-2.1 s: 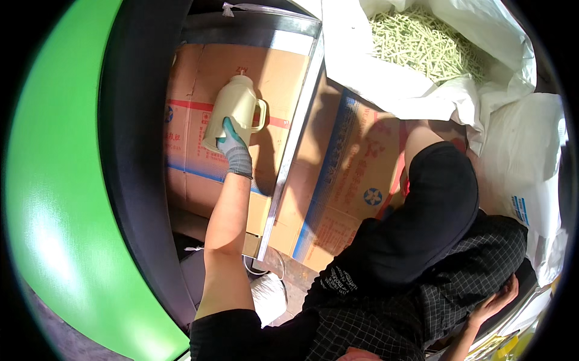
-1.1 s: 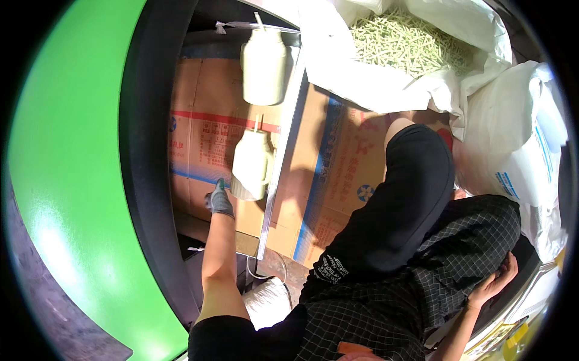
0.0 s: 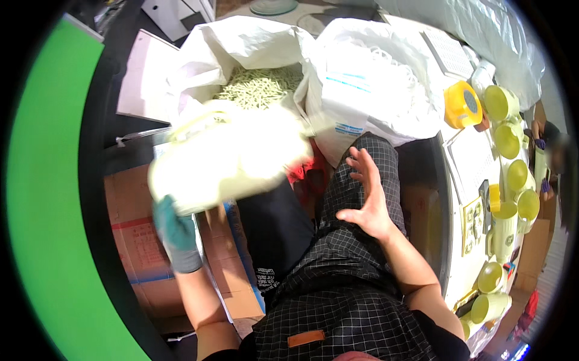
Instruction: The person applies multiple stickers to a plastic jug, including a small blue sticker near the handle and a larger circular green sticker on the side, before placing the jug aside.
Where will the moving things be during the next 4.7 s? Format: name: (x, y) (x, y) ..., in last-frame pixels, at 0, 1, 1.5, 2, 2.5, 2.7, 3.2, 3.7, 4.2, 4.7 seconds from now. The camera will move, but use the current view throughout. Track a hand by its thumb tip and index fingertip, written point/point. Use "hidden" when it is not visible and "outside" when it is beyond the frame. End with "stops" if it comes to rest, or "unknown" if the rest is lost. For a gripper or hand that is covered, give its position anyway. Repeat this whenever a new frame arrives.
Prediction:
pale green plastic jug: (228, 158) (405, 263) (375, 225) (282, 95) (279, 104) (282, 95) (286, 94) (289, 97) (294, 96) (299, 98)
left hand: (179, 203)/(173, 192) (342, 261)/(336, 210) (334, 238)/(323, 223) (285, 123)/(220, 81) (292, 120)/(244, 100) (296, 112)/(250, 91) (305, 111)/(259, 88) (304, 111)/(264, 88) stops
right hand: (337, 222)/(363, 155) (313, 256)/(336, 210) (319, 234)/(327, 195) (275, 129)/(277, 70) (403, 127)/(405, 80) (403, 127)/(397, 90) (408, 121)/(404, 100) (393, 94)/(405, 63) (378, 118)/(373, 88) (365, 122)/(361, 98)

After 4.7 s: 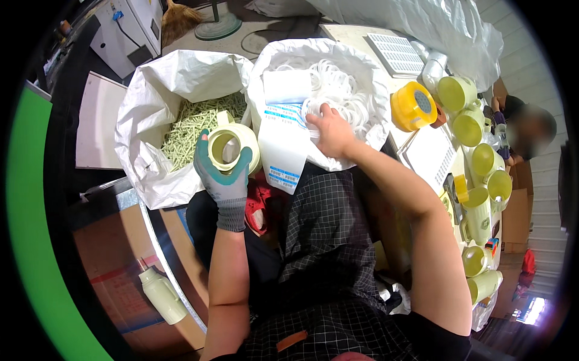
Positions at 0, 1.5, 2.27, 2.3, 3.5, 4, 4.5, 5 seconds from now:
pale green plastic jug: (233, 147) (288, 256) (301, 247) (302, 246) (293, 244) stops
translucent white sealing ring: hidden hidden (341, 117) (340, 114) (301, 255) (296, 248) stops
left hand: (245, 151)/(205, 136) (306, 275)/(259, 250) (312, 263)/(291, 233) (312, 261)/(294, 231) (302, 262)/(290, 254) (305, 263)/(290, 244) (289, 258)/(285, 240) (279, 246)/(273, 239)
right hand: (314, 143)/(306, 119) (340, 129)/(327, 110) (340, 114)/(344, 109) (340, 117)/(343, 112) (305, 246)/(304, 227) (314, 270)/(311, 255) (301, 274)/(310, 258) (301, 274)/(304, 259)

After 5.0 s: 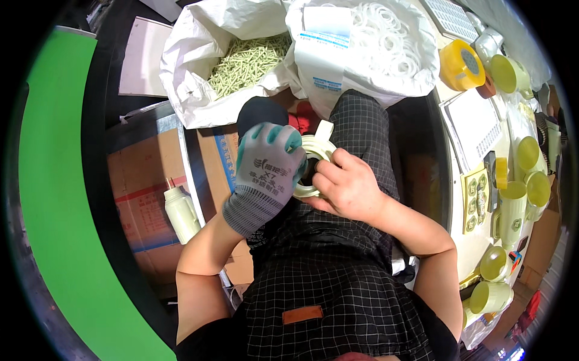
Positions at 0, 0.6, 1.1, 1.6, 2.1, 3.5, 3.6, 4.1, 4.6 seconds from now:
pale green plastic jug: (310, 162) (315, 172) (315, 172) (315, 172) (330, 186) (334, 196) (316, 189) (302, 157) (302, 157)
small knife with wrapped handle: (482, 197) (482, 197) (482, 197) (482, 197) (482, 197) (482, 197) (482, 197) (475, 202) (475, 172)
left hand: (297, 162)/(292, 154) (311, 94)/(280, 57) (307, 100)/(295, 75) (306, 100)/(302, 92) (353, 198)/(354, 195) (290, 200)/(289, 187) (291, 191)/(283, 167) (397, 184)/(411, 155) (444, 185)/(460, 161)
right hand: (314, 200)/(320, 181) (357, 120)/(352, 124) (320, 98)/(320, 86) (322, 96)/(323, 86) (371, 219)/(362, 198) (336, 150)/(343, 127) (312, 129)/(319, 113) (472, 197)/(478, 190) (472, 167)/(475, 163)

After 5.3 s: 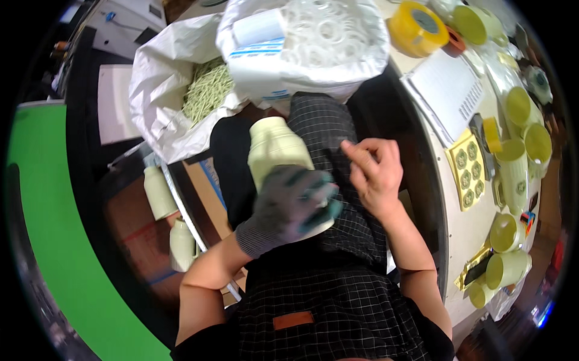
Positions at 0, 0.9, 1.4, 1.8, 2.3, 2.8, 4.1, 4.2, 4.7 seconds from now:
pale green plastic jug: (286, 171) (296, 186) (290, 184) (273, 193) (300, 182) (300, 182) (285, 181) stops
round green sticker: hidden hidden hidden hidden (461, 178) (457, 169) (286, 183) (291, 178) (291, 182)
small brand logo sticker: (337, 143) (286, 178) (283, 178) hidden hidden hidden hidden hidden hidden
small knife with wrapped handle: hidden (311, 179) (287, 191) (287, 217) hidden hidden hidden (297, 153) (299, 164)
left hand: (331, 210)/(329, 187) (308, 226)/(291, 207) (303, 221)/(286, 196) (243, 135)/(250, 121) (372, 129)/(378, 105) (449, 153)/(457, 141) (286, 223)/(290, 208) (288, 224)/(293, 208) (293, 223)/(290, 206)
right hand: (356, 162)/(345, 144) (315, 185)/(288, 174) (305, 194)/(284, 180) (284, 222)/(278, 207) (471, 170)/(471, 170) (464, 159)/(468, 165) (284, 168)/(302, 156) (284, 166)/(302, 154) (284, 174)/(306, 160)

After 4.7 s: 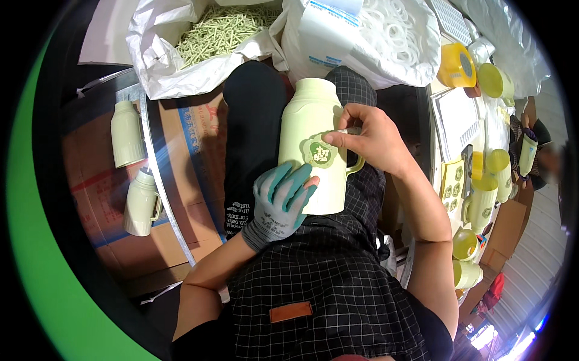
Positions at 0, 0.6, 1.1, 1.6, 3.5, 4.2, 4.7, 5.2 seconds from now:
pale green plastic jug: (140, 204) (140, 204) (140, 204) (140, 204) (305, 155) (295, 166) (229, 61) (319, 155)
pale green plastic jug: (313, 148) (318, 143) (485, 129) hidden hidden hidden hidden hidden
round green sticker: (319, 152) (298, 142) (502, 125) hidden hidden hidden hidden hidden
small knife with wrapped handle: (343, 136) (336, 150) (472, 171) hidden (460, 174) stops
left hand: (304, 195)/(316, 176) (282, 199)/(278, 168) (331, 187)/(348, 174) (229, 161)/(210, 146) (269, 182)/(268, 162) (313, 198)/(306, 178) (266, 86)/(157, 47) (334, 184)/(314, 125)
right hand: (325, 140)/(346, 134) (331, 164)/(352, 128) (481, 160)/(491, 165) (449, 160)/(458, 158) (415, 127)/(356, 78) (287, 191)/(304, 139) (227, 95)/(228, 20) (353, 122)/(345, 92)

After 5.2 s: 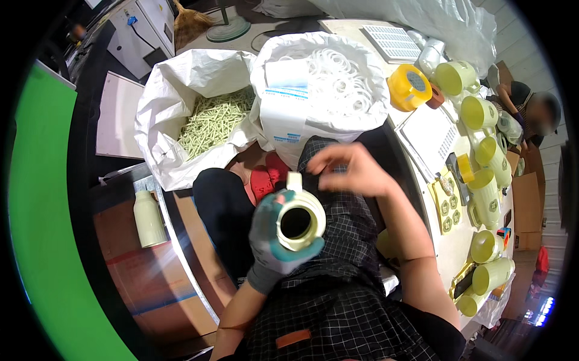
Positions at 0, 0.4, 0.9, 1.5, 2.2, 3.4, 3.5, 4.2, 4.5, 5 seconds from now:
pale green plastic jug: (298, 217) (314, 217) (299, 199) (299, 204) (301, 205) (320, 225) (316, 225) (299, 215) (304, 213) (323, 231)
small blue barcode sticker: hidden hidden hidden hidden hidden hidden hidden (263, 206) (272, 199) (273, 216)
translucent white sealing ring: hidden (353, 98) (301, 202) (300, 206) (302, 207) hidden hidden hidden hidden hidden
left hand: (319, 237)/(284, 195) (336, 248)/(324, 208) (309, 223)/(296, 207) (290, 197)/(283, 190) (285, 136)/(244, 108) (316, 217)/(313, 212) (324, 226)/(324, 220) (253, 209)/(252, 205) (252, 213)/(236, 200) (287, 252)/(255, 229)
right hand: (322, 184)/(311, 160) (352, 96)/(354, 93) (312, 227)/(312, 205) (308, 235)/(313, 214) (332, 186)/(333, 175) (365, 233)/(346, 225) (361, 240)/(345, 228) (326, 263)/(340, 216) (336, 261)/(348, 210) (367, 238)/(369, 203)

